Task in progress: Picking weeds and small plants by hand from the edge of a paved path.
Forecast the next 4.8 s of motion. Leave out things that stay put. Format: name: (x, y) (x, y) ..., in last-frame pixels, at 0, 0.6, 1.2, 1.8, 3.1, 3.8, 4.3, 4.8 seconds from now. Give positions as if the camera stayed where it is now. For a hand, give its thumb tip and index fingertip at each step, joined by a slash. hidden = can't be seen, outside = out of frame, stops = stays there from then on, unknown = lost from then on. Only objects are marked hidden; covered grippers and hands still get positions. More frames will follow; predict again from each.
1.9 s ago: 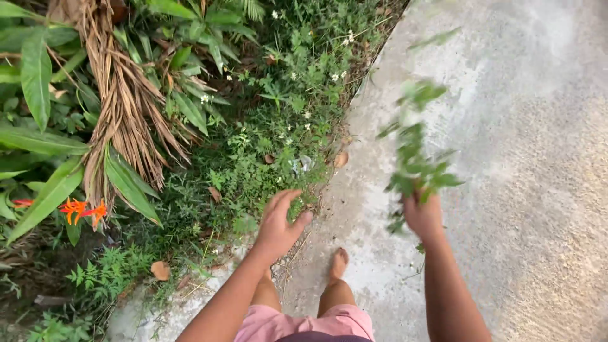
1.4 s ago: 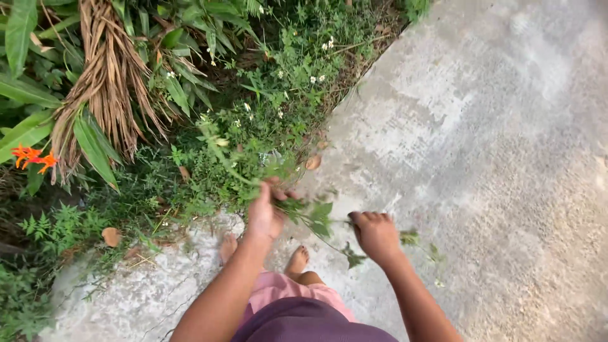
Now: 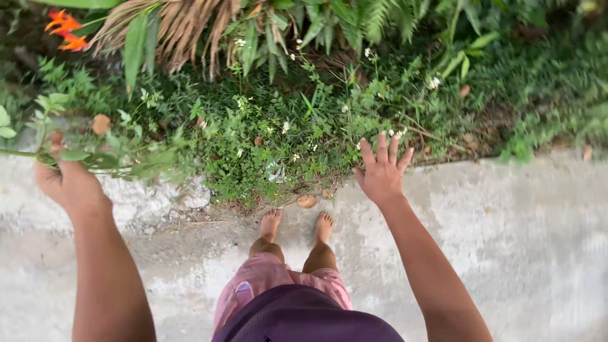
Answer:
bunch of long-stemmed leafy weeds: (90, 157) outside outside (143, 207) (192, 173) (199, 167) (214, 148) (241, 130)
bunch of thin flowering weeds: hidden hidden hidden (277, 150) (286, 150) (250, 135) (291, 145) (286, 150)
left hand: (58, 144)/(62, 136) outside outside (143, 204)/(146, 205) (193, 169)/(200, 168) (202, 165)/(211, 165) (217, 144)/(225, 146) (242, 128)/(242, 130)
right hand: (356, 171)/(364, 140) (244, 202)/(237, 176) (220, 211)/(225, 195) (243, 171)/(248, 170) (295, 165)/(297, 164) (255, 153)/(256, 162) (302, 152)/(296, 162) (298, 166)/(293, 175)

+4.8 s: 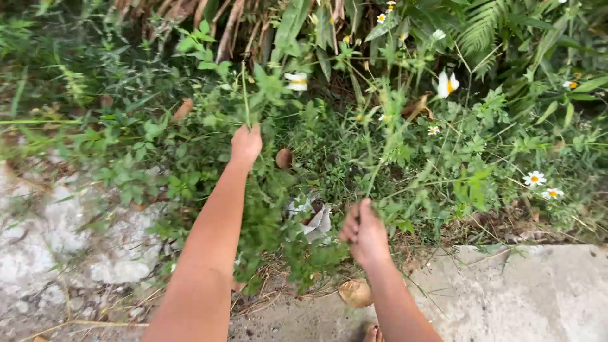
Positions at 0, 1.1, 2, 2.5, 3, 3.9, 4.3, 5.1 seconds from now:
bunch of long-stemmed leafy weeds: (250, 128) (191, 182) outside (50, 258) (77, 244) (133, 165) (157, 147) (185, 175)
bunch of thin flowering weeds: (382, 157) (323, 156) (197, 107) (214, 112) (199, 151) (357, 141) (358, 153) (353, 162)
left hand: (254, 124)/(249, 130) (192, 184)/(202, 202) outside/(44, 268) (74, 264)/(91, 250) (102, 250)/(111, 253) (188, 183)/(155, 184) (194, 168)/(169, 162) (202, 179)/(218, 188)
right hand: (370, 199)/(358, 215) (317, 190)/(313, 210) (214, 144)/(216, 151) (217, 147)/(229, 139) (221, 180)/(226, 189) (366, 165)/(359, 177) (363, 179)/(357, 188) (352, 182)/(347, 193)

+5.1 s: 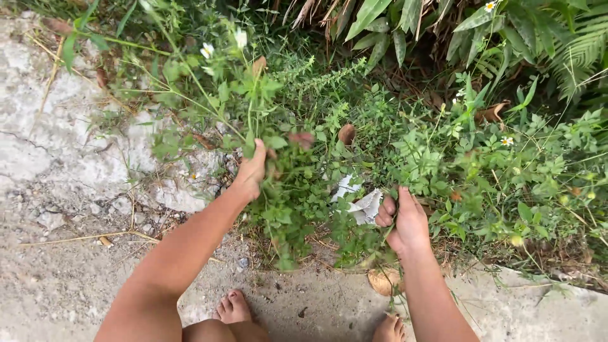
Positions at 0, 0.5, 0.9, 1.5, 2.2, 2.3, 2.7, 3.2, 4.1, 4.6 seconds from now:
bunch of long-stemmed leafy weeds: (247, 133) (146, 210) outside (63, 211) (227, 195) (221, 199) (181, 194) (203, 202) (14, 237) (70, 188)
bunch of thin flowering weeds: (418, 163) (406, 140) (234, 146) (284, 120) (378, 146) (372, 140) (288, 181) (300, 147) (322, 157) (257, 188)
left hand: (260, 141)/(270, 154) (187, 225)/(183, 231) outside (79, 212)/(94, 222) (231, 211)/(221, 217) (231, 220)/(214, 235) (194, 209)/(198, 214) (215, 231)/(211, 227) (9, 211)/(12, 224) (87, 197)/(84, 198)
right hand: (403, 185)/(395, 193) (390, 166)/(385, 175) (274, 168)/(268, 157) (279, 148)/(278, 157) (370, 176)/(378, 185) (370, 177)/(377, 170) (313, 222)/(307, 201) (301, 167)/(293, 178) (341, 188)/(340, 173) (273, 212)/(269, 194)

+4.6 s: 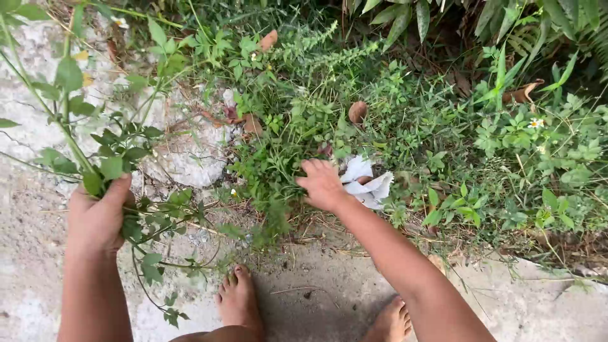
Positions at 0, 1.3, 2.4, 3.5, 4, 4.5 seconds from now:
bunch of long-stemmed leafy weeds: (109, 166) (120, 157) (296, 65) (274, 142) (183, 156) (50, 178)
bunch of thin flowering weeds: (285, 176) (400, 141) (381, 143) (352, 152) (288, 126) (222, 175)
left hand: (124, 176)/(122, 177) (128, 154)/(123, 149) (308, 77)/(295, 60) (271, 144)/(274, 152) unknown
right hand: (300, 201)/(297, 182) (375, 168)/(385, 161) (355, 165)/(360, 155) (347, 176)/(352, 169) (304, 166)/(304, 149) (263, 185)/(254, 175)

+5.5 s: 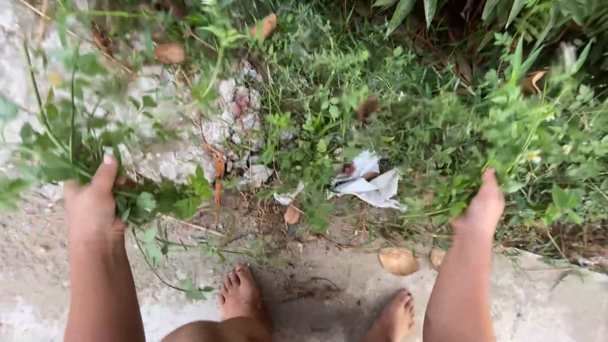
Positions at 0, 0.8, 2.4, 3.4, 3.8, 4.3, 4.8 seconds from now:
bunch of long-stemmed leafy weeds: (100, 161) (93, 148) hidden hidden hidden hidden hidden
bunch of thin flowering weeds: (494, 152) (379, 121) hidden hidden hidden hidden hidden
small tuft of weeds and grass: hidden hidden (332, 182) (296, 145) (317, 218) (397, 211) (443, 206)
small broad-leaved plant bunch: (482, 204) (482, 204) (482, 204) (482, 204) (482, 204) (562, 209) (557, 253)
left hand: (110, 162)/(93, 157) (126, 148)/(110, 133) unknown
right hand: (489, 171)/(479, 167) (351, 162)/(361, 156) (432, 171)/(434, 160) (466, 237)/(467, 237) (458, 231)/(501, 203) (511, 198)/(496, 199) (503, 237)/(493, 243)

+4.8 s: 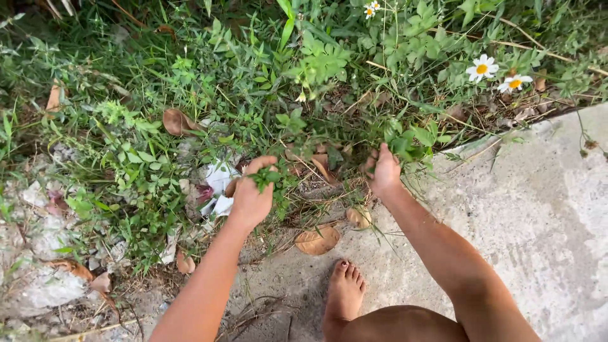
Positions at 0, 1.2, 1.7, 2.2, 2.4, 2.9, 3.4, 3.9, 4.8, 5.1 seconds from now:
small tuft of weeds and grass: (264, 177) (327, 173) (162, 243) (181, 209) (167, 215) (273, 174) (240, 136) (226, 184) (291, 203) hidden
small broad-leaved plant bunch: (404, 143) (393, 164) (323, 144) (260, 188) (343, 178) (322, 141) (307, 143) (265, 188) (323, 204) (524, 150)
left hand: (273, 172)/(272, 162) (328, 182)/(326, 182) (157, 217)/(172, 229) (194, 197)/(206, 200) (181, 201)/(193, 204) (285, 190)/(284, 154) (261, 172)/(259, 154) (248, 214)/(248, 205) (296, 221)/(300, 207) (320, 208)/(304, 169)
right hand: (381, 144)/(375, 155) (364, 191)/(365, 184) (317, 170)/(317, 159) (266, 201)/(268, 203) (336, 186)/(340, 194) (319, 160)/(318, 162) (307, 164)/(316, 167) (284, 201)/(287, 195) (330, 216)/(332, 209) (465, 132)/(457, 156)

